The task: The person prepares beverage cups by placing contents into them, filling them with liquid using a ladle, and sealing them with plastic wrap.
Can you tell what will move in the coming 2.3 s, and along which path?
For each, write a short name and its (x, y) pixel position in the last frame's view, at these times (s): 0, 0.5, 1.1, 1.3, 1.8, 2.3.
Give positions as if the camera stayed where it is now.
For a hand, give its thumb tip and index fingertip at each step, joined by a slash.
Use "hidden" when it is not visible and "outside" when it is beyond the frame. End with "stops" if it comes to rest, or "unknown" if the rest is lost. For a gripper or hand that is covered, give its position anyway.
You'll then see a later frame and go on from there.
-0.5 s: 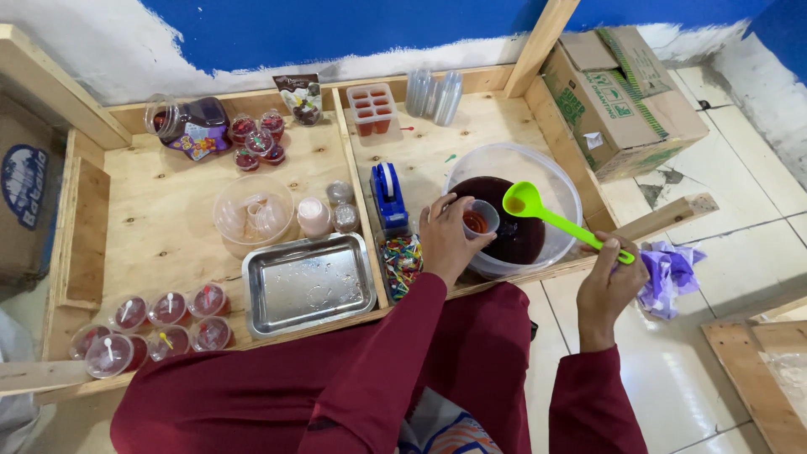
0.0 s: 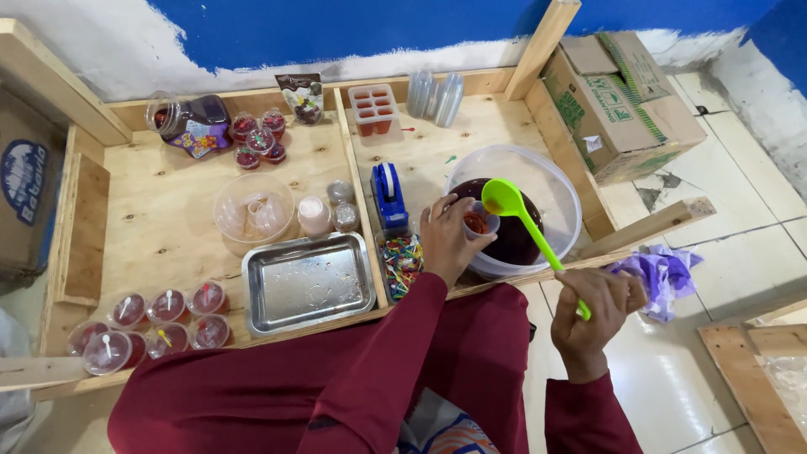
green plastic ladle: (528, 224) (533, 218) (539, 226) (556, 222) (530, 226) (538, 213)
right hand: (569, 281)/(556, 276) (556, 247)/(549, 245) (581, 237)/(571, 236) (615, 240)/(599, 237) (577, 269)/(566, 262) (561, 258)/(557, 252)

